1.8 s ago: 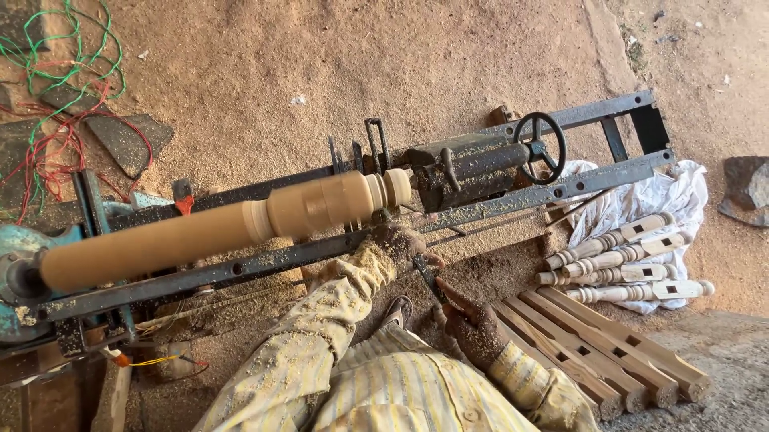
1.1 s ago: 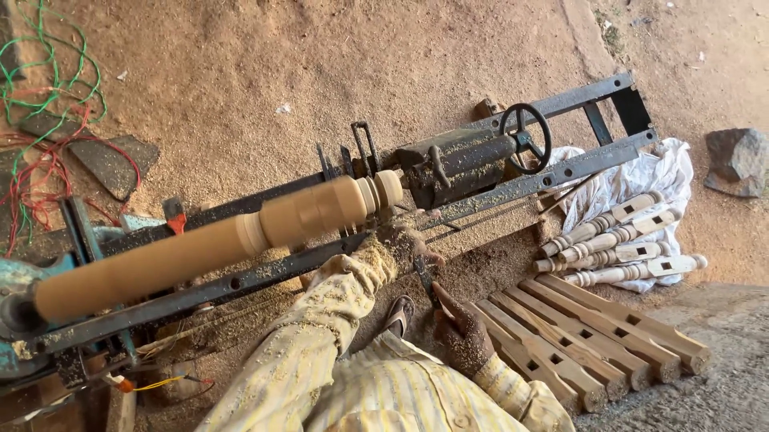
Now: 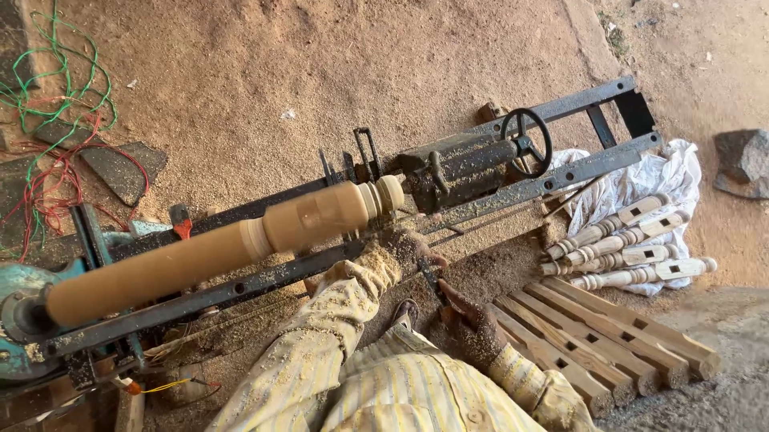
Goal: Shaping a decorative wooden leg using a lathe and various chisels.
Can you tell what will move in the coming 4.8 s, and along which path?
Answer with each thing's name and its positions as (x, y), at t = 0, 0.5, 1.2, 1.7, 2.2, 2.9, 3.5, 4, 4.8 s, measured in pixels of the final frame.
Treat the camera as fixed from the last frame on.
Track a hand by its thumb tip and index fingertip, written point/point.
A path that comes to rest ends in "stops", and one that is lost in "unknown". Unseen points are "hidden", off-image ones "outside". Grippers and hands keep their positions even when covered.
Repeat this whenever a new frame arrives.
dark steel turning chisel: (431, 281) (425, 281) (423, 278) (424, 277) (424, 279) (423, 282) (466, 318) (521, 209) (497, 227)
right hand: (446, 317)/(440, 285) (439, 316)/(436, 286) (439, 314)/(433, 283) (442, 311)/(435, 282) (443, 313)/(436, 282) (438, 315)/(435, 285) (482, 377)/(484, 362) (509, 227)/(517, 225) (372, 281)/(373, 283)

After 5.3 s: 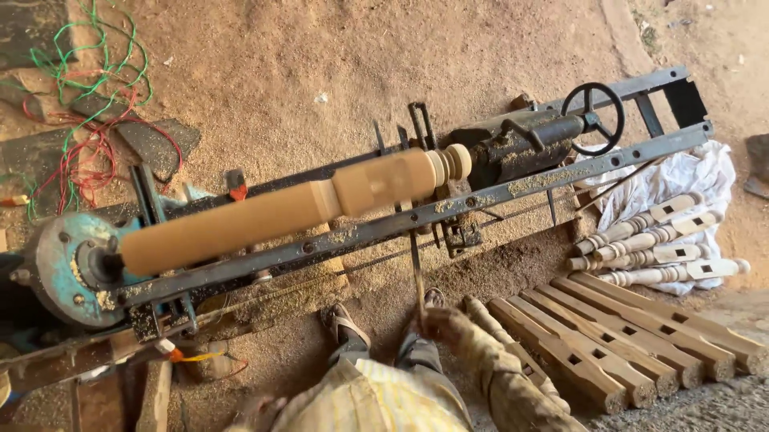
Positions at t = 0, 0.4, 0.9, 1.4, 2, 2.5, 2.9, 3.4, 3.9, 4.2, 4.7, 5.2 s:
flat pointed steel chisel: (417, 270) (444, 293) (519, 340) (524, 243) (493, 246) (492, 236) (489, 234) stops
thin gray metal tool: (379, 137) (379, 137) (374, 128) (406, 235) hidden hidden hidden hidden hidden hidden hidden hidden
left hand: (289, 396)/(282, 407) (379, 276)/(358, 264) (413, 232)/(394, 217) (415, 259)/(397, 252) (474, 236)/(487, 216) (491, 242)/(489, 213) (484, 243)/(487, 217) (481, 247)/(481, 218) (475, 250)/(480, 219) (471, 253)/(479, 224) (478, 248)/(487, 224) (471, 252)/(485, 226)
right hand: (424, 297)/(416, 300) (470, 288)/(455, 288) (542, 353)/(530, 349) (525, 288)/(515, 285) (493, 276)/(489, 246) (487, 268)/(482, 243) (485, 271)/(480, 242) (485, 269)/(480, 241) (486, 271)/(478, 242) (487, 268)/(482, 240) (485, 270)/(480, 240) (480, 275)/(478, 244)

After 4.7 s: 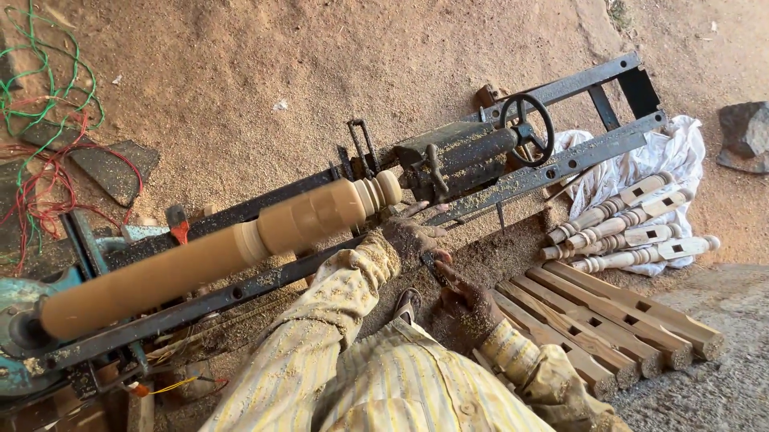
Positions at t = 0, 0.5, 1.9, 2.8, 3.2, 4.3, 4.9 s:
left hand: (437, 272)/(448, 243) (433, 273)/(448, 243) (441, 270)/(445, 233) (433, 272)/(430, 240) (430, 273)/(424, 236) (387, 294)/(375, 251) (379, 291)/(374, 251)
right hand: (444, 295)/(439, 264) (436, 305)/(433, 272) (435, 307)/(432, 272) (422, 303)/(419, 269) (422, 293)/(419, 260) (436, 287)/(427, 261) (428, 285)/(420, 259)

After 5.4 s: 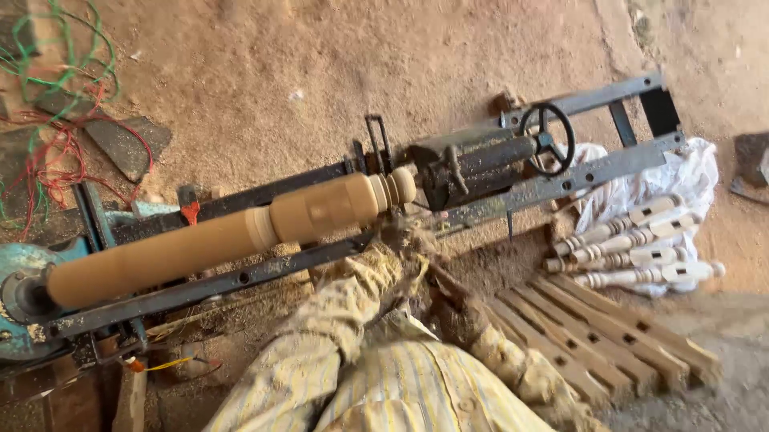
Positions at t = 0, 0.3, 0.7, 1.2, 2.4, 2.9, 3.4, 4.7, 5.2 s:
flat pointed steel chisel: (428, 274) (423, 272) (420, 266) (425, 268) (428, 262) (444, 269) (382, 243) hidden hidden
wide chisel with red band: (189, 209) (189, 209) (189, 209) (189, 209) (189, 209) (189, 209) (189, 209) (219, 327) (387, 293)
left hand: (379, 289)/(384, 254) (375, 287)/(385, 255) (374, 281)/(389, 255) (379, 280)/(397, 262) (432, 247)/(447, 243) (318, 358)/(310, 350) (292, 425)/(287, 429) (263, 419)/(263, 405) (403, 298)/(397, 250)
right hand: (429, 291)/(427, 265) (425, 291)/(426, 266) (423, 296)/(423, 263) (428, 295)/(427, 260) (433, 282)/(430, 255) (455, 301)/(455, 304) (430, 250)/(426, 246) (384, 355)/(380, 350) (419, 311)/(428, 279)

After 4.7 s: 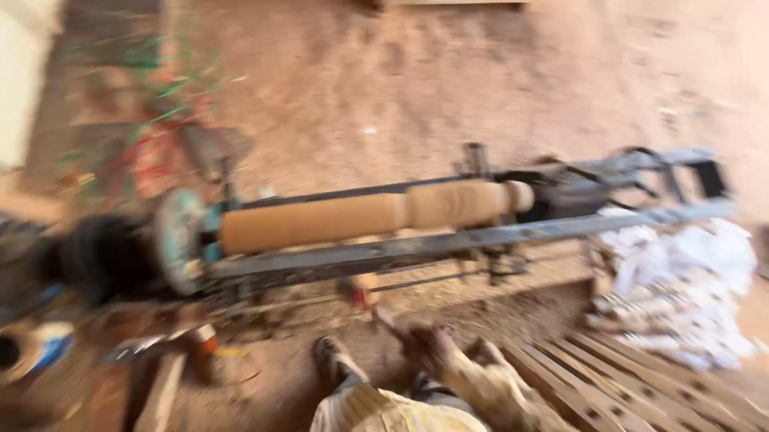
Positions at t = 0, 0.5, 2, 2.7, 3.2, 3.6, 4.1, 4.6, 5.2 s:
wide chisel with red band: (367, 302) (553, 258) (540, 250) stops
left hand: outside/(330, 422) (516, 304)/(519, 256) (508, 277)/(515, 243) (504, 277)/(515, 250) (488, 277)/(508, 250) (495, 281)/(511, 252) (506, 281)/(518, 248) (498, 277)/(519, 247) (494, 279)/(513, 250)
right hand: (458, 380)/(450, 378) (535, 316)/(534, 291) (523, 307)/(521, 279) (527, 308)/(524, 281) (523, 310)/(522, 282) (529, 307)/(525, 281) stops

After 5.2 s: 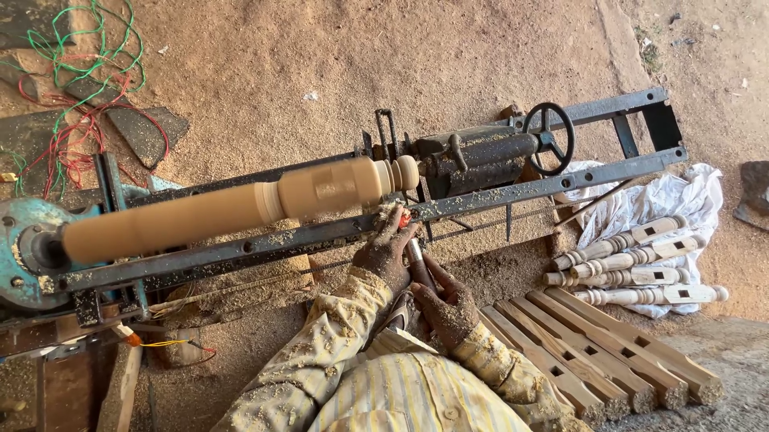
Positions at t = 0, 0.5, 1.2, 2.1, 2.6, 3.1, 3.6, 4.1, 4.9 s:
wide chisel with red band: (408, 233) (417, 234) (416, 234) (414, 229) (416, 230) (443, 224) (436, 227) (427, 228) (419, 232)
left hand: (396, 255)/(415, 225) (411, 242)/(410, 211) (414, 248)/(422, 227) (405, 246)/(417, 226) (404, 249)/(424, 225) (440, 251)/(447, 215) (423, 258)/(440, 218) (410, 257)/(430, 222) (415, 247)/(429, 218)
right hand: (417, 285)/(424, 254) (420, 290)/(427, 259) (417, 289)/(425, 259) (409, 285)/(424, 253) (408, 288)/(422, 257) (459, 276)/(457, 242) (452, 278)/(450, 245) (428, 277)/(435, 250) (406, 283)/(424, 255)

